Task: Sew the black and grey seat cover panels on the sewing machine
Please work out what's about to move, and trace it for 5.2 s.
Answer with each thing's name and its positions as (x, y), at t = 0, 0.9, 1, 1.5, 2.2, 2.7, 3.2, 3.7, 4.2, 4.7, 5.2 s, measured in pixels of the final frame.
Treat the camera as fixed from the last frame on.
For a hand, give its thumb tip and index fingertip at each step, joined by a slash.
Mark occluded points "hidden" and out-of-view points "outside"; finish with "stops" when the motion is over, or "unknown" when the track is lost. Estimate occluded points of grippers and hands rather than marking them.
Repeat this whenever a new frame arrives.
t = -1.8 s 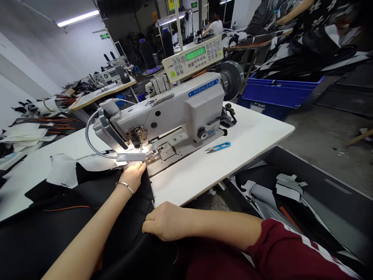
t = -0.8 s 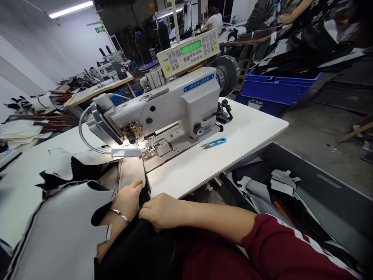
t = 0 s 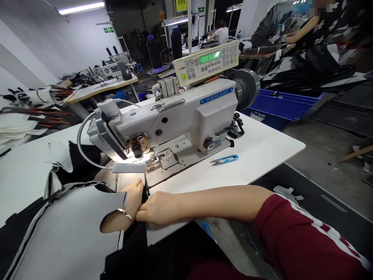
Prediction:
black and grey seat cover: (82, 222) (79, 239) (90, 254) (75, 229) (83, 210) (89, 231) (104, 230) (86, 216) (88, 209) (91, 201) (83, 202)
left hand: (135, 189)/(143, 187) (106, 200)/(93, 197) (107, 219)/(105, 214) (123, 224)/(138, 212) (129, 203)/(142, 195) (133, 198)/(144, 188) (129, 196)/(128, 197) (131, 199)/(141, 186) (132, 194)/(142, 185) (137, 183)/(143, 182) (137, 179)/(138, 177)
right hand: (145, 216)/(146, 220) (144, 206)/(143, 209) (142, 211)/(141, 213) (140, 226)/(144, 227) (144, 206)/(147, 208) (136, 206)/(135, 210) (140, 202)/(138, 199) (146, 207)/(145, 208) (146, 198)/(149, 202) (147, 192)/(149, 196) (142, 197)/(143, 199)

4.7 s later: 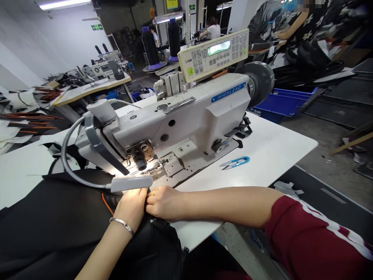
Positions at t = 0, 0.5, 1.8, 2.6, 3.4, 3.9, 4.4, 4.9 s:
black and grey seat cover: (85, 226) (74, 230) (79, 226) (64, 260) (41, 274) (54, 236) (67, 213) (62, 229)
left hand: (139, 196)/(146, 193) (139, 191)/(139, 187) (141, 214)/(150, 202) (109, 210)/(120, 207) (145, 212)/(147, 205) (144, 210)/(149, 212) (145, 198)/(149, 200) (140, 194)/(145, 192)
right hand: (151, 206)/(154, 210) (147, 214)/(148, 216) (157, 206)/(156, 208) (158, 196)/(154, 196) (158, 198)/(156, 198) (160, 198)/(158, 199) (156, 193)/(155, 193) (153, 186)/(154, 188)

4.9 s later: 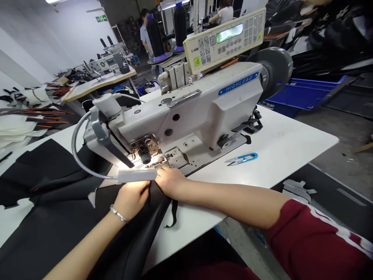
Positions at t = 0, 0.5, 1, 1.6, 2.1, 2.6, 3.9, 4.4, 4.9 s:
black and grey seat cover: (76, 214) (72, 217) (67, 205) (56, 205) (76, 188) (73, 186) (77, 169) (85, 172) (89, 175)
left hand: (145, 186)/(150, 184) (152, 186)/(154, 190) (150, 182)/(154, 176) (147, 177)/(151, 177) (142, 177)/(146, 175) (148, 182)/(151, 182) (120, 189)/(127, 183) (142, 187)/(147, 190) (146, 186)/(146, 193)
right hand: (158, 179)/(158, 181) (157, 179)/(158, 181) (155, 178)/(152, 178) (154, 181)/(155, 180) (151, 191)/(151, 182) (152, 196)/(154, 192) (139, 209)/(140, 187) unknown

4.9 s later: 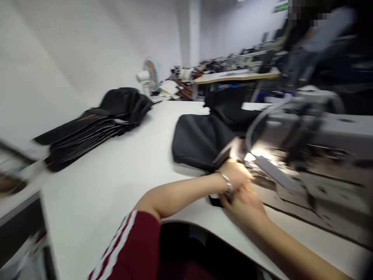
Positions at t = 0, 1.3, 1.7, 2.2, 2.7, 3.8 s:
left hand: (243, 177)/(238, 182) (244, 167)/(241, 168) (241, 168)/(239, 166) (243, 171)/(246, 172) (246, 174)/(251, 172) (243, 171)/(252, 172)

